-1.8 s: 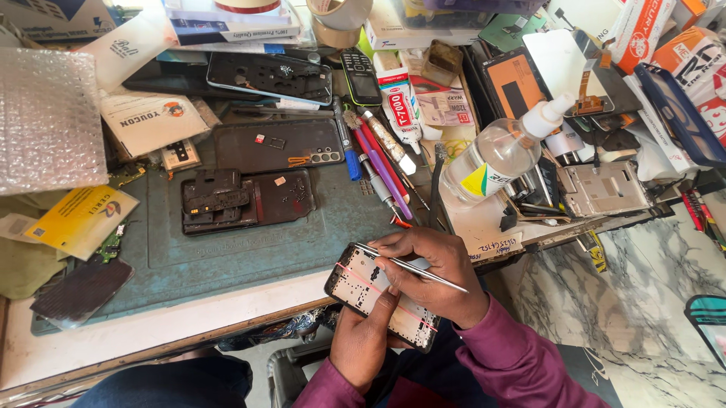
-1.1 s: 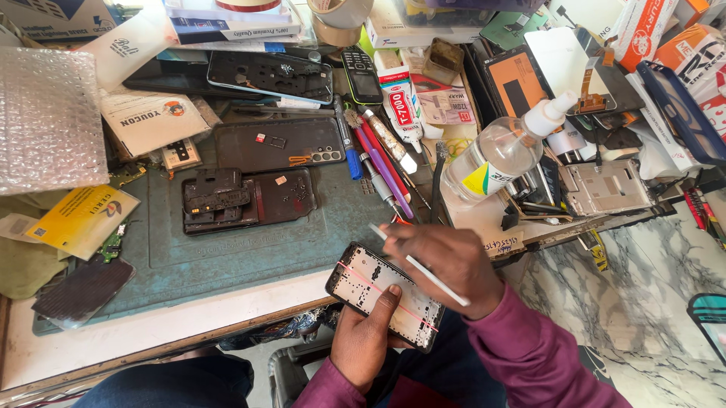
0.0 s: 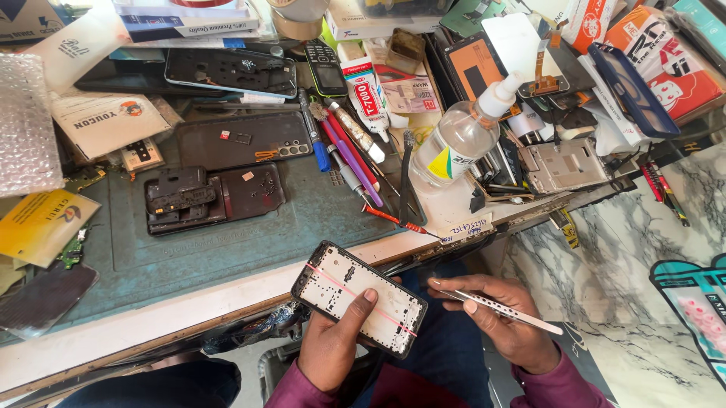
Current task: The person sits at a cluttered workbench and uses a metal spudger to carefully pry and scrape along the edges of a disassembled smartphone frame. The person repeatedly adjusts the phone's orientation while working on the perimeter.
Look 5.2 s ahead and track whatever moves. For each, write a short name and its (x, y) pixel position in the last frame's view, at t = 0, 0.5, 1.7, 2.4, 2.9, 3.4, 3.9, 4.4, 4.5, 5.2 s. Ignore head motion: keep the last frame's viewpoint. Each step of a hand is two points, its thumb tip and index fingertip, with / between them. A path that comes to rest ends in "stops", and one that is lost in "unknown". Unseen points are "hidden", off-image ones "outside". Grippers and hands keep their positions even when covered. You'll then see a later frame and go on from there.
smartphone frame with pink rubber band: (360, 299) (363, 303) (368, 313) (373, 327) stops
metal tweezers (prying tool): (499, 308) (506, 305) (449, 294) (427, 302) (417, 299) (425, 295) (419, 303) (420, 301) (421, 303) (405, 299)
left hand: (370, 292)/(388, 282) (371, 292)/(388, 275) (270, 289)/(362, 263) (288, 299)/(348, 275) (285, 293)/(351, 278) (284, 292)/(353, 275) (285, 289)/(353, 272) (288, 287)/(357, 271) (287, 286)/(362, 270) (288, 286)/(353, 269)
right hand: (466, 301)/(444, 281) (482, 289)/(438, 265) (412, 291)/(406, 266) (388, 297)/(388, 283) (380, 290)/(380, 277) (384, 286)/(383, 277) (378, 289)/(382, 279) (377, 286)/(381, 277) (379, 286)/(385, 280) (369, 288)/(368, 269)

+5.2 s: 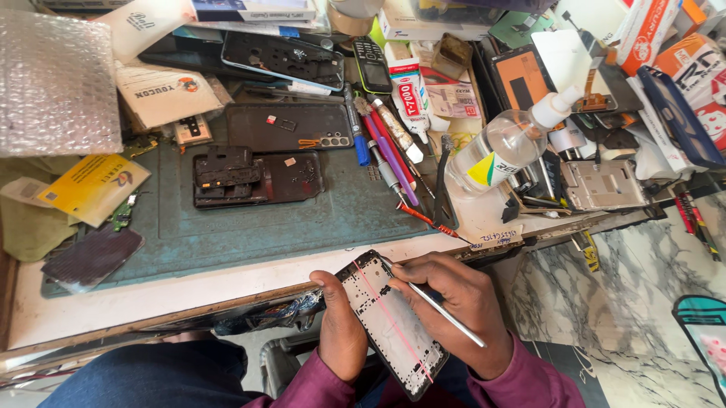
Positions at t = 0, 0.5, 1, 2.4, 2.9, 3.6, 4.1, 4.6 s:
smartphone frame with pink rubber band: (391, 323) (394, 323) (391, 327) (385, 340) (390, 334) (393, 333) (393, 331) (384, 340)
metal tweezers (prying tool): (433, 303) (458, 309) (483, 305) (455, 298) (438, 300) (435, 303) (436, 303) (464, 280)
left hand: (314, 278)/(375, 268) (312, 277)/(378, 269) (306, 273)/(401, 271) (317, 262)/(407, 262) (316, 265)/(400, 259) (321, 264)/(397, 258) (321, 263)/(396, 257) (326, 257)/(409, 270)
right hand: (397, 288)/(398, 269) (415, 294)/(415, 279) (434, 288)/(433, 272) (414, 287)/(414, 275) (395, 288)/(401, 274) (393, 282)/(401, 272) (396, 281)/(403, 272) (420, 281)/(418, 265)

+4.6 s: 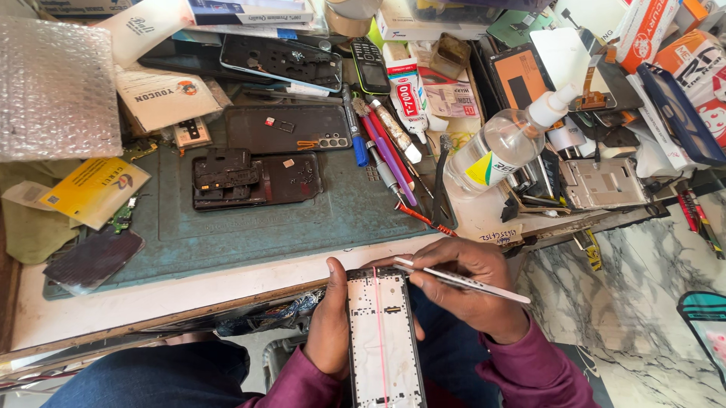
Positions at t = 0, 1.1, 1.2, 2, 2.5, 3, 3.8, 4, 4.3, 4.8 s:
metal tweezers (prying tool): (463, 281) (452, 284) (453, 286) (443, 289) (436, 287) (434, 275) (452, 264) (452, 271) (452, 274) (449, 258)
left hand: (325, 259)/(408, 271) (328, 255)/(408, 261) (328, 255)/(408, 261) (326, 260)/(406, 266) (322, 260)/(401, 264) (322, 254)/(401, 253) (326, 255)/(406, 247) stops
right hand: (419, 282)/(418, 266) (413, 289)/(413, 276) (411, 288)/(414, 277) (399, 289)/(408, 283) (392, 290)/(400, 283) (406, 281)/(403, 275) (424, 276)/(418, 269) (418, 282)/(416, 268) (412, 282)/(413, 268) (427, 268)/(419, 268)

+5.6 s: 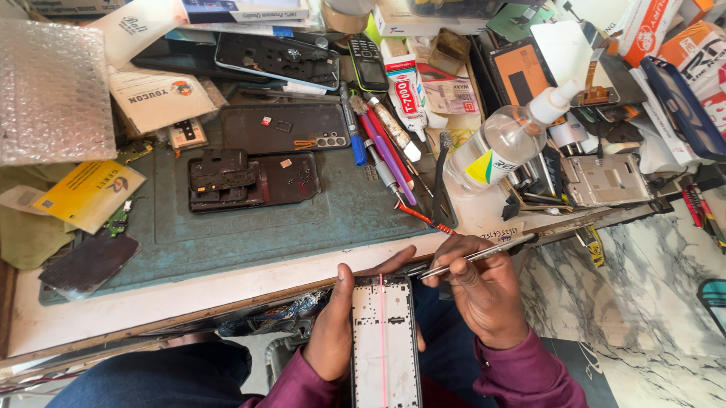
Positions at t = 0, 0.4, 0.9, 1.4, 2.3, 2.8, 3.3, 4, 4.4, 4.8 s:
smartphone frame with pink rubber band: (385, 347) (381, 353) (387, 358) (384, 354) (393, 344) (389, 346) (387, 357) (343, 265) (341, 270) (340, 272)
metal tweezers (prying tool): (474, 256) (490, 269) (503, 304) (515, 302) (456, 301) (457, 298) (462, 288) (452, 254) (435, 266) (433, 266)
left hand: (338, 262)/(413, 255) (337, 266)/(424, 286) (349, 274)/(427, 292) (335, 268)/(420, 277) (333, 282)/(379, 279) (336, 281)/(394, 284) (384, 288)/(406, 300) (362, 303)/(325, 205) (359, 298)/(314, 222) (360, 301)/(313, 227)
right hand: (457, 265)/(441, 262) (460, 279)/(453, 277) (457, 302)/(452, 290) (494, 301)/(464, 300) (422, 299)/(417, 270) (422, 295)/(419, 273) (418, 296)/(420, 276) (421, 240)/(412, 216) (405, 261)/(404, 240) (400, 266)/(398, 249)

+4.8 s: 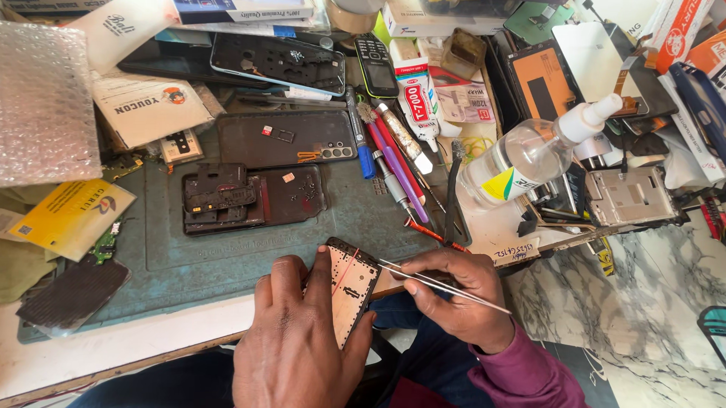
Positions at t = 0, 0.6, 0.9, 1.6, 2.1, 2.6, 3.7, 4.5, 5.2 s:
smartphone frame with pink rubber band: (346, 292) (343, 293) (343, 293) (341, 292) (341, 292) (341, 292) (388, 305) (385, 310) (391, 313)
metal tweezers (prying tool): (445, 287) (440, 290) (435, 293) (434, 285) (434, 285) (434, 281) (449, 304) (461, 320) (476, 297)
left hand: (367, 324)/(318, 243) (360, 329)/(318, 247) (358, 328)/(320, 247) (355, 326)/(317, 244) (354, 324)/(318, 245) (355, 327)/(318, 244) (406, 335)/(364, 241) (403, 346)/(358, 244) (406, 355)/(369, 250)
right hand: (409, 285)/(407, 267) (406, 289)/(400, 276) (406, 290)/(398, 277) (400, 283)/(396, 271) (399, 282)/(396, 273) (401, 283)/(399, 271) (419, 283)/(428, 268) (426, 292)/(433, 278) (438, 273)/(454, 269)

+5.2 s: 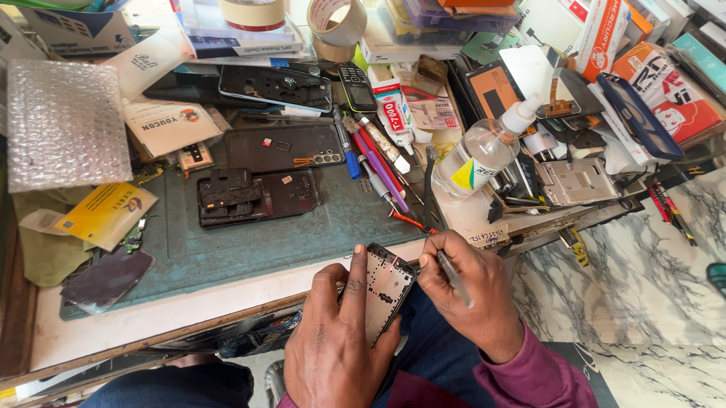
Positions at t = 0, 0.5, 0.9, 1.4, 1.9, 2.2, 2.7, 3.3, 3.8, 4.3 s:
smartphone frame with pink rubber band: (380, 295) (380, 298) (365, 301) (338, 300) (336, 303) (337, 305) (336, 304) stops
metal tweezers (prying tool): (453, 275) (491, 262) (481, 292) (428, 265) (417, 276) (413, 285) (405, 293) (407, 288) (404, 290) (409, 283)
left hand: (396, 333)/(357, 240) (395, 334)/(357, 241) (386, 329)/(333, 241) (360, 319)/(302, 250) (356, 326)/(303, 255) (354, 329)/(304, 260) (352, 330)/(304, 258) (351, 330)/(302, 254) stops
right hand: (419, 258)/(432, 254) (458, 236)/(466, 237) (436, 269)/(438, 264) (394, 265)/(383, 242) (384, 281)/(392, 271) (379, 286)/(389, 276) (375, 287)/(386, 281) (373, 283)/(385, 274) (369, 282)/(380, 275) (376, 283)/(385, 272)

